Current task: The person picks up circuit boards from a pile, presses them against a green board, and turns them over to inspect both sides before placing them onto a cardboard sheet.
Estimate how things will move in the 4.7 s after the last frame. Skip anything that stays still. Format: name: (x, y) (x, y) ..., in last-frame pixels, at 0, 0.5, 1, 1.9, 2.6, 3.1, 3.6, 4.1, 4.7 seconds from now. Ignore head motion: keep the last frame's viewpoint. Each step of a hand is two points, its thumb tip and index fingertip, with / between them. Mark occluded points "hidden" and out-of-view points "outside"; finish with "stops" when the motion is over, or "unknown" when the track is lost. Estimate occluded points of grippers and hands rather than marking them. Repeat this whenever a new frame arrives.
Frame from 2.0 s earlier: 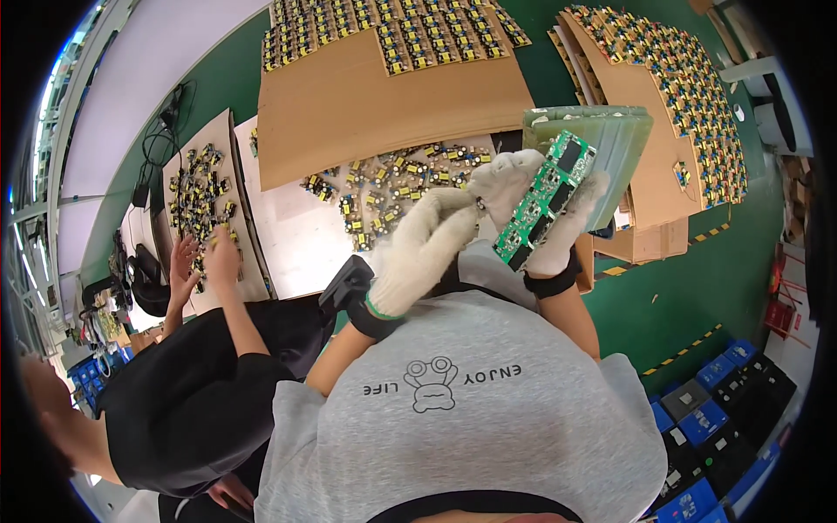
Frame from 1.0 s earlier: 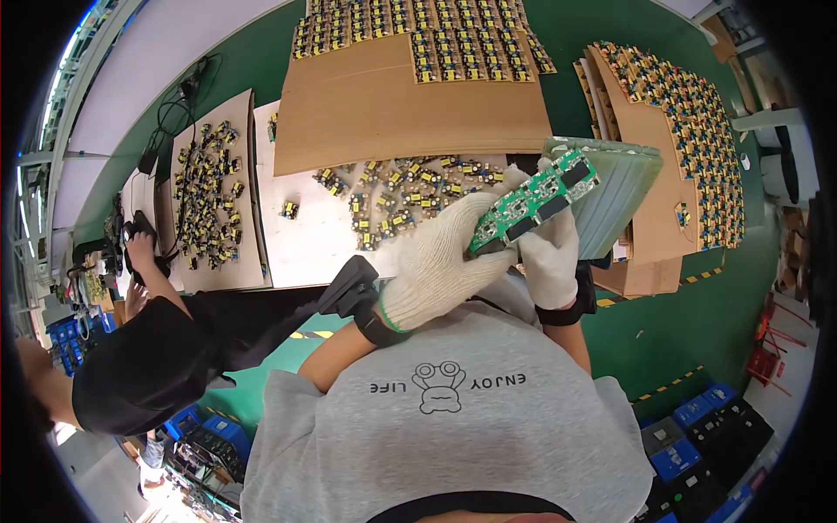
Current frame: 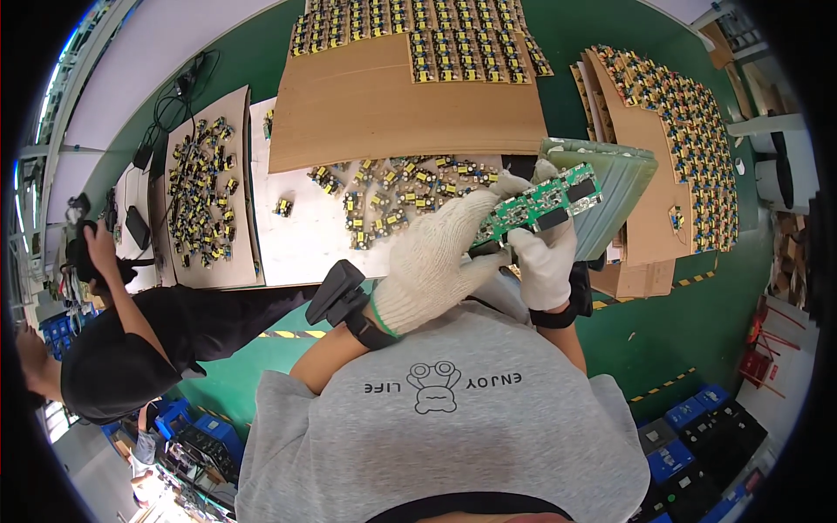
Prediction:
green circuit board strip with black pads: (536, 208) (538, 210) (528, 207) (528, 216) (533, 226) (524, 218) (545, 222) (520, 206) (514, 208)
left hand: (501, 255)/(496, 195) (503, 256)/(503, 197) (498, 261)/(487, 202) (503, 272)/(492, 214) (494, 270)/(488, 211) (501, 273)/(490, 216) (491, 265)/(495, 211) (510, 260)/(490, 206) (486, 250)/(491, 252)
right hand: (508, 234)/(537, 163) (505, 220)/(538, 172) (506, 209)/(528, 170) (550, 204)/(534, 172) (534, 206)/(535, 179) (556, 210)/(524, 174) (506, 224)/(518, 201) (523, 207)/(498, 191) (493, 205)/(505, 190)

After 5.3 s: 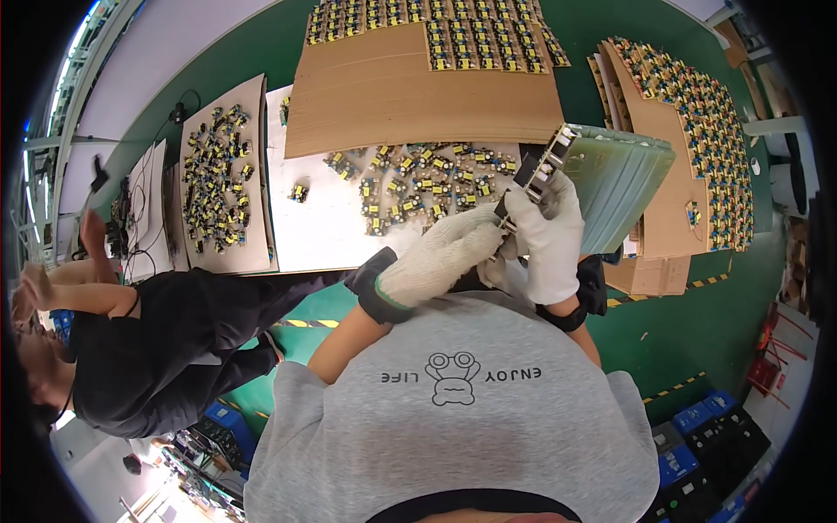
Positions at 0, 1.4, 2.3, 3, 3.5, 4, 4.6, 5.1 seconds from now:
green circuit board strip with black pads: (535, 183) (541, 193) (537, 195) (534, 189) (526, 190) (516, 188) stops
left hand: (502, 235)/(515, 238) (500, 227)/(500, 215) (508, 251)/(507, 207) (504, 260)/(526, 217) (484, 223)/(512, 213) (473, 220)/(495, 217) (464, 214)/(497, 228) (462, 213)/(494, 242)
right hand: (507, 186)/(526, 171) (540, 203)/(518, 170) (563, 209)/(520, 162) (530, 215)/(525, 159) (527, 211)/(517, 168) (500, 209)/(522, 154) (488, 183)/(525, 160) (477, 182)/(525, 165)

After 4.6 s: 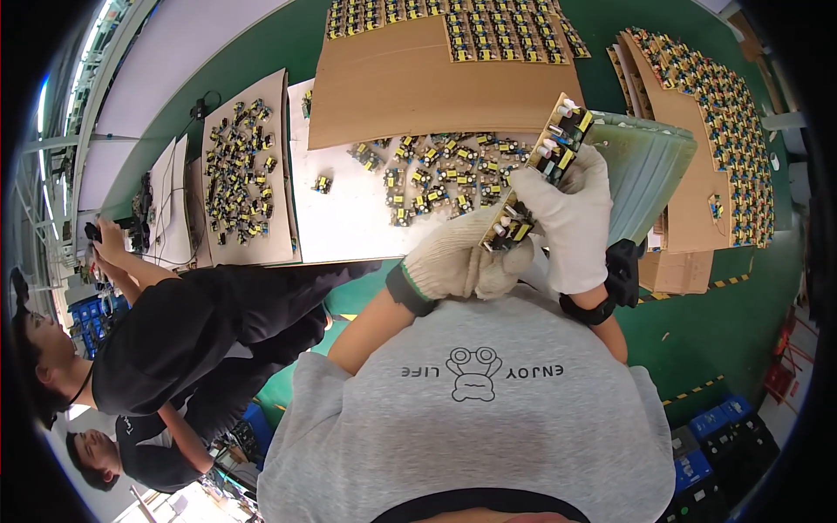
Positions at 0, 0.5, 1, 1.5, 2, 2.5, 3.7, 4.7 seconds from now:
green circuit board strip with black pads: (538, 174) (538, 175) (540, 167) (546, 172) (545, 172) (546, 171) (532, 174) (315, 168)
left hand: (489, 201)/(522, 215) (487, 200)/(519, 229) (489, 190)/(518, 200) (505, 200)/(509, 185) (516, 217)/(528, 223) (529, 229)/(531, 219) (533, 219)/(524, 223) (328, 203)/(352, 170)
right hand: (512, 167)/(549, 145) (501, 165)/(548, 150) (520, 155)/(550, 140) (527, 146)/(563, 129) (534, 142)/(562, 123) (566, 146)/(564, 127) (546, 161)/(547, 138) (544, 175)/(528, 176)

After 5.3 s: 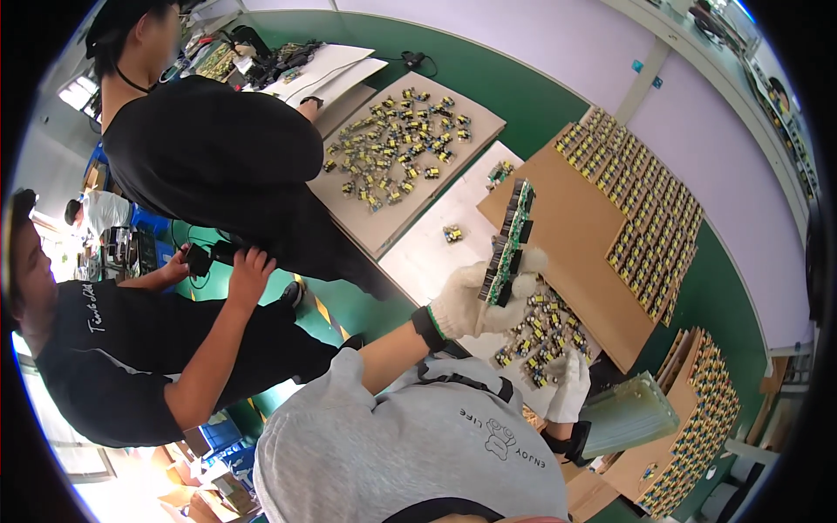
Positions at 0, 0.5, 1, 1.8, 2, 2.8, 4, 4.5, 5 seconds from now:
green circuit board strip with black pads: (509, 245) (434, 239) (477, 192) (464, 241) (461, 245) (477, 270) (459, 281) (444, 265) (434, 240)
small circuit board with yellow transformer: hidden hidden hidden hidden hidden hidden hidden (485, 277) (456, 283)
left hand: (494, 267)/(538, 256) (432, 257)/(425, 257) (456, 213)/(456, 192) (437, 247)/(445, 217) (442, 251)/(409, 200) (484, 289)/(487, 251) (467, 298)/(464, 266) (453, 280)/(449, 251) (419, 207)/(433, 217)
right hand: (574, 354)/(566, 349) (547, 326)/(541, 323) (531, 306)/(529, 304) (520, 249)/(499, 255) (517, 248)/(505, 253) (545, 254)/(501, 264) (485, 262)/(479, 268) (473, 268)/(486, 274) (464, 281)/(478, 274)

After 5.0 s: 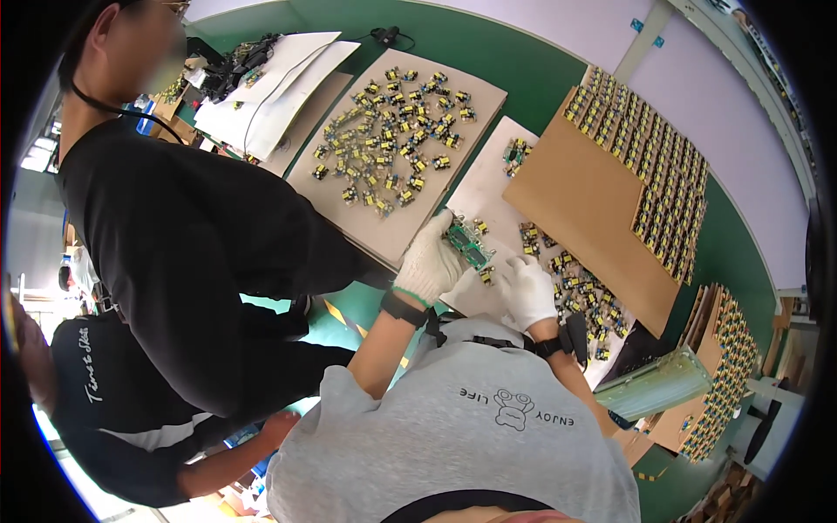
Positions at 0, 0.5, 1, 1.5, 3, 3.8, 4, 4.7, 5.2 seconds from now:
green circuit board strip with black pads: (464, 243) (457, 108) outside outside hidden hidden hidden hidden hidden
circuit board strip with yellow transformers: (645, 212) (645, 212) (645, 212) (645, 212) (645, 212) (627, 221) (623, 221) (625, 283) (640, 406)
left hand: (440, 209)/(458, 217) (443, 89)/(450, 86) outside outside (496, 251)/(493, 260) (471, 249)/(479, 253) (448, 253)/(455, 255) (475, 274)/(483, 274) (550, 296)/(549, 302)
right hand: (499, 277)/(510, 266) (551, 308)/(557, 304) (577, 327)/(581, 325) (587, 324)/(588, 329) (632, 242)/(641, 254) (617, 214)/(626, 235) (613, 216)/(616, 230) (628, 284)/(619, 266) (619, 401)/(631, 410)

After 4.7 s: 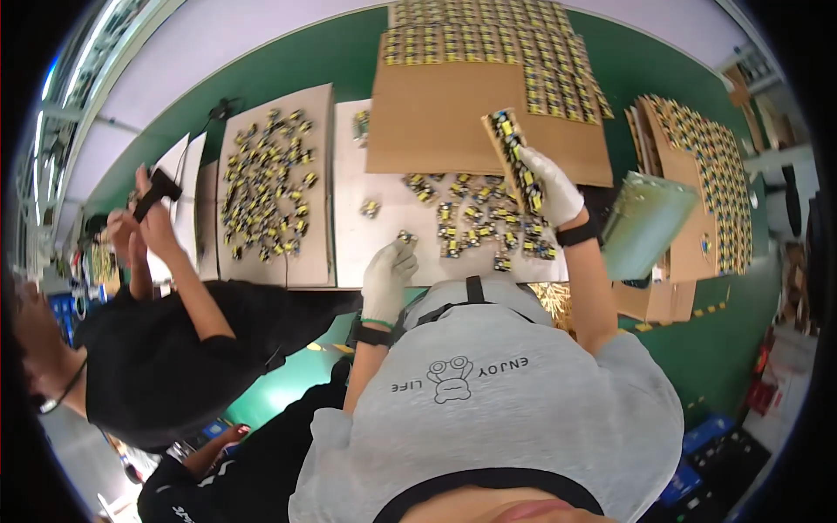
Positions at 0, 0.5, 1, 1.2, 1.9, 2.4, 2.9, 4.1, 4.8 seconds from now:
circuit board strip with yellow transformers: (515, 162) (626, 263) (625, 253) (633, 251) (633, 251) (632, 251) (625, 254) (653, 254) (635, 246)
left hand: (391, 248)/(401, 243) (465, 221)/(471, 226) (486, 223)/(489, 226) (492, 217)/(492, 221) (491, 218)/(494, 222) (505, 211)/(506, 217) (533, 215)/(535, 217) (589, 245)/(591, 202) (542, 220)/(536, 208)
right hand: (528, 159)/(509, 151) (613, 269)/(630, 270) (615, 256)/(629, 258) (618, 253)/(628, 258) (621, 256)/(628, 257) (626, 256)/(627, 259) (624, 257)/(618, 257) (632, 253)/(647, 253) (625, 248)/(629, 252)

